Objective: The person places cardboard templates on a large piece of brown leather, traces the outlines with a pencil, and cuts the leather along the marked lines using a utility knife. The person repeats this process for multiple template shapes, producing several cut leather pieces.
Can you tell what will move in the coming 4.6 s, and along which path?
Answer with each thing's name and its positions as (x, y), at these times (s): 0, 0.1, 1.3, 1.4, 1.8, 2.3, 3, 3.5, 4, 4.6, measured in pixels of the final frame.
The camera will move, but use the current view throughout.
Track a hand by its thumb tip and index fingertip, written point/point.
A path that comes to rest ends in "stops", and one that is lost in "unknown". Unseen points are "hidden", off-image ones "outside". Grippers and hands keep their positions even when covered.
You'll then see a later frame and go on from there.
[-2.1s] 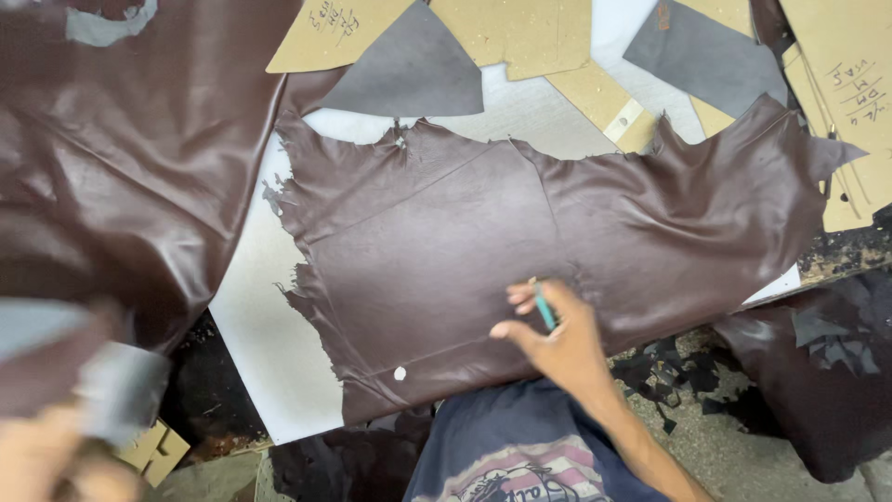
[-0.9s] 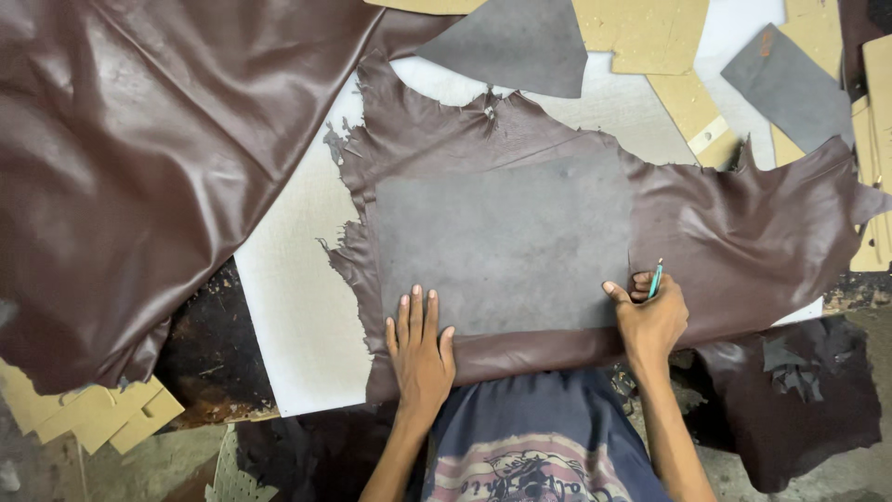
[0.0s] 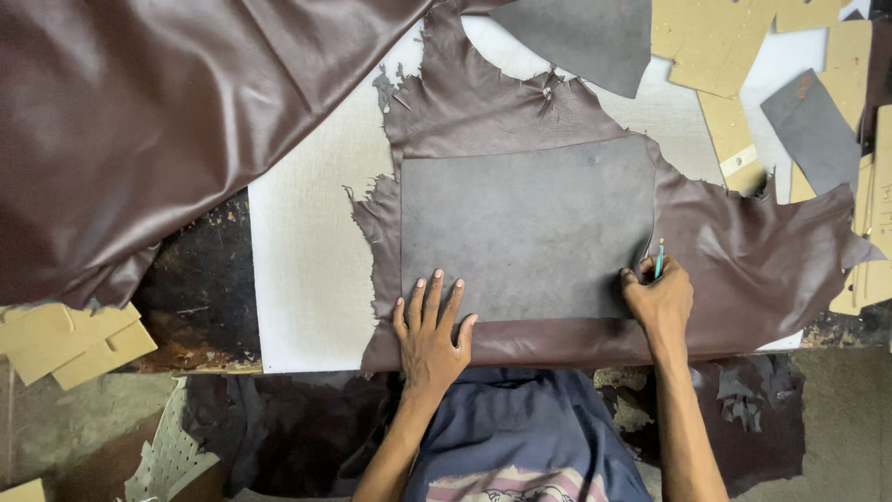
teal utility knife: (658, 261) (608, 275) outside outside (646, 135) (618, 235) (573, 228) outside outside outside
ragged brown leather hide: (697, 258) (697, 258) (748, 251) (761, 264) (753, 283) (706, 283) (706, 292) (748, 292) (776, 278) (776, 278)
large grey-backed leather panel: (527, 233) (508, 235) hidden hidden hidden hidden hidden outside stops
left hand: (473, 317)/(458, 283) (479, 321)/(465, 287) (439, 266)/(427, 246) (429, 229)/(409, 214) (458, 152)/(444, 171) (464, 240)/(444, 231) (430, 251)/(410, 244) (537, 251)/(533, 201) (649, 300)/(640, 251) (611, 306)/(590, 257)
right hand: (627, 272)/(645, 274) (582, 277)/(600, 253) unknown

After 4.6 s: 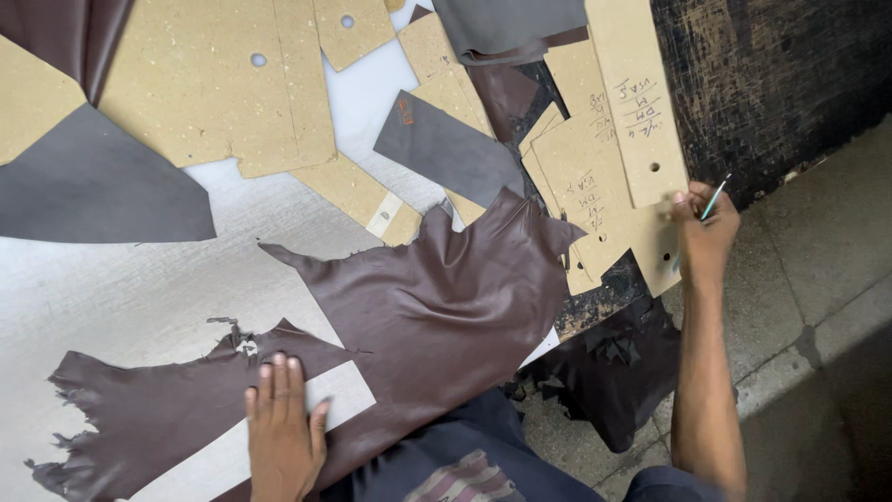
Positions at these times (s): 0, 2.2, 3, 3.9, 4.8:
teal utility knife: (714, 201) (562, 341) (515, 324) (395, 311) (189, 416)
ragged brown leather hide: (404, 335) (404, 335) (404, 335) (404, 335) (406, 312)
short tapered cardboard template: hidden (493, 227) (414, 221) (311, 309) (204, 376)
left hand: (312, 403)/(280, 365) (258, 364)/(214, 332) (265, 339)/(224, 312) (191, 414)/(164, 397) (129, 394)/(117, 404)
right hand: (666, 202)/(674, 197) (562, 298)/(545, 285) (512, 286)/(499, 273) (361, 298)/(364, 291) (201, 422)/(158, 399)

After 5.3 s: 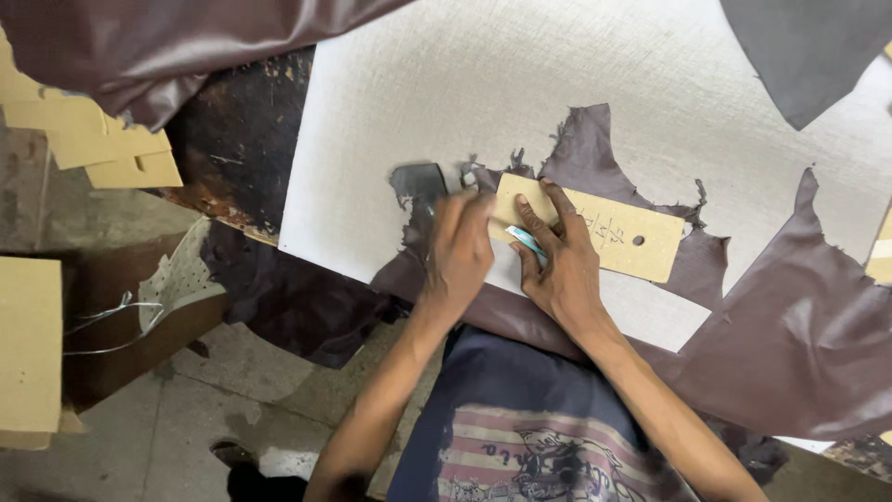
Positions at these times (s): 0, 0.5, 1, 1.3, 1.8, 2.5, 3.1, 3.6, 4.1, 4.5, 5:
teal utility knife: (527, 241) (677, 291) (722, 280) (723, 235) (704, 207) (704, 207) (761, 222) (507, 154) (576, 71) (516, 176) (709, 223)
ragged brown leather hide: (753, 335) (753, 335) (753, 335) (768, 324) (759, 321) (746, 302) (779, 334) stops
short tapered cardboard template: (588, 229) (576, 226) (588, 229) (588, 232) (579, 240) (567, 239) (611, 218) (567, 229) (569, 219) (561, 220) (584, 222)
left hand: (486, 211)/(488, 196) (495, 244)/(490, 230) (522, 251)/(509, 227) (618, 264)/(565, 206) (614, 271)/(554, 211) (607, 269)/(539, 210) (641, 252)/(570, 192) (591, 254)/(538, 207) (605, 261)/(557, 201) (616, 270)/(572, 223) (633, 262)/(576, 197)
right hand: (519, 251)/(518, 202) (644, 282)/(666, 267) (683, 268)/(713, 257) (696, 234)/(719, 239) (671, 222)/(702, 224) (673, 225)/(711, 209) (654, 217)/(652, 177) (509, 218)/(474, 214) (571, 151)/(523, 152) (528, 182)/(514, 162) (721, 243)/(701, 202)

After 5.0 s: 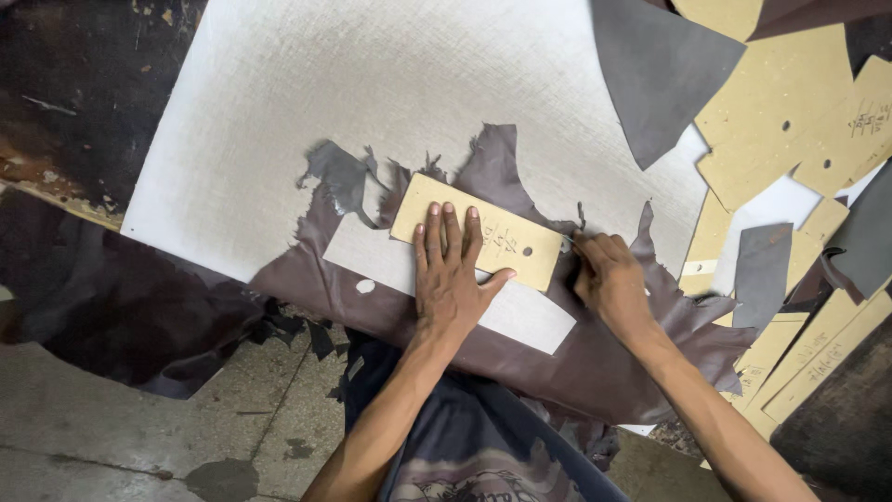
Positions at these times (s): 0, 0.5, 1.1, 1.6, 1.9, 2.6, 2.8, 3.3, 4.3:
teal utility knife: (571, 243) (581, 254) (517, 318) (472, 293) (589, 325) (604, 267) (587, 240) (588, 412) (678, 447)
short tapered cardboard template: (477, 233) (504, 233) (519, 253) (509, 254) (517, 259) (507, 320) (506, 323) (541, 340) (649, 400)
small tapered leather piece: hidden hidden hidden hidden hidden (530, 247) (510, 243) (567, 335) (660, 396)
jagged leather scrap: hidden hidden hidden hidden hidden (651, 249) (651, 249) (651, 249) (760, 376)
left hand: (514, 272)/(471, 210) (533, 277)/(519, 214) (458, 233)/(517, 226) (486, 231)/(516, 226) (463, 229)/(519, 233) (453, 326)/(478, 302) (452, 322)/(480, 294) (512, 347)/(530, 340) (625, 373)/(626, 359)
right hand: (579, 260)/(567, 225) (582, 255)/(587, 241) (521, 341)/(523, 306) (412, 288)/(403, 258) (534, 320)/(521, 287) (586, 268)/(597, 268) (556, 248)/(573, 251) (586, 375)/(569, 367) (671, 419)/(668, 410)

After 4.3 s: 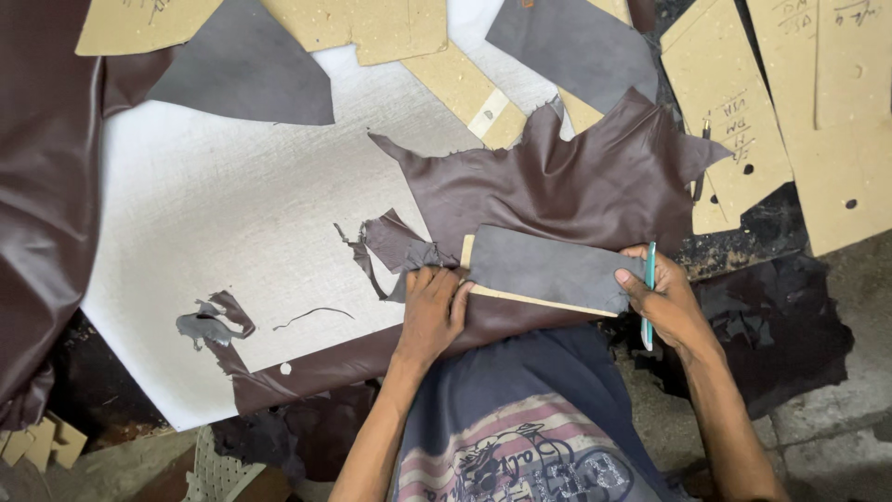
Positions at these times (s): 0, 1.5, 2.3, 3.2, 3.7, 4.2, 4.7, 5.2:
teal utility knife: (648, 294) hidden (463, 142) (518, 268) (538, 284) (546, 280) (570, 203) (611, 193)
ragged brown leather hide: (530, 202) (530, 202) (482, 258) (413, 212) (397, 237) (413, 239) (435, 232) (422, 235)
short tapered cardboard template: (541, 283) hidden hidden (601, 27) stops
small tapered leather piece: (551, 271) hidden hidden (645, 13) stops
jagged leather scrap: (404, 254) (366, 413) hidden hidden hidden hidden hidden hidden
left hand: (469, 287)/(465, 273) (350, 426)/(355, 418) (134, 364)/(155, 348) (143, 365)/(105, 396) (79, 387)/(86, 393) (67, 385)/(72, 393) (301, 281)/(256, 258) (451, 272)/(433, 224)
right hand: (616, 272)/(613, 264) (643, 157)/(640, 151) (426, 157)/(444, 146) (494, 275)/(515, 287) (517, 277)/(525, 291) (531, 279)/(538, 288) (551, 210)/(561, 227) (586, 189)/(601, 192)

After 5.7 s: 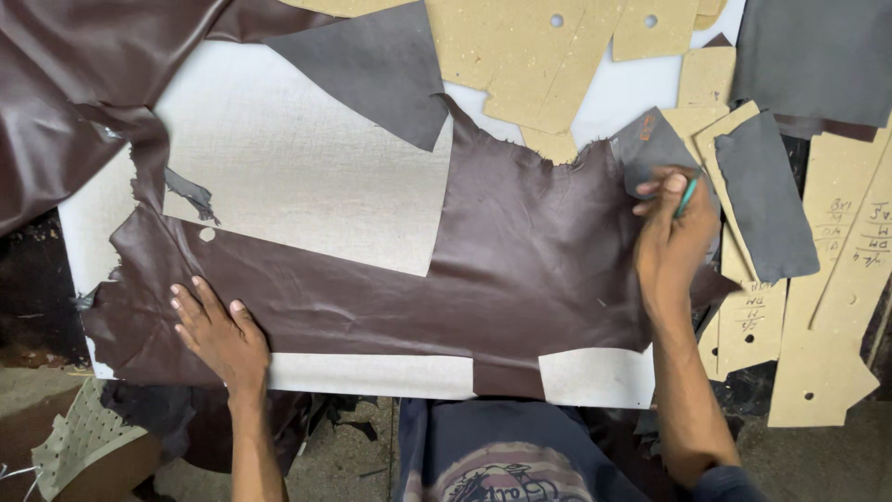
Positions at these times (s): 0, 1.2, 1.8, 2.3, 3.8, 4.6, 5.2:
teal utility knife: (686, 197) hidden hidden (433, 295) (534, 344) (545, 300) (543, 297)
long taped cardboard strip template: (549, 142) hidden (463, 229) (255, 342) (318, 328) (313, 329) (329, 311)
left hand: (236, 303)/(194, 280) (227, 284)/(185, 261) (167, 334)/(128, 312) (153, 364)/(130, 344) (182, 351)/(173, 347) (126, 394)/(114, 393) (195, 358)/(186, 328)

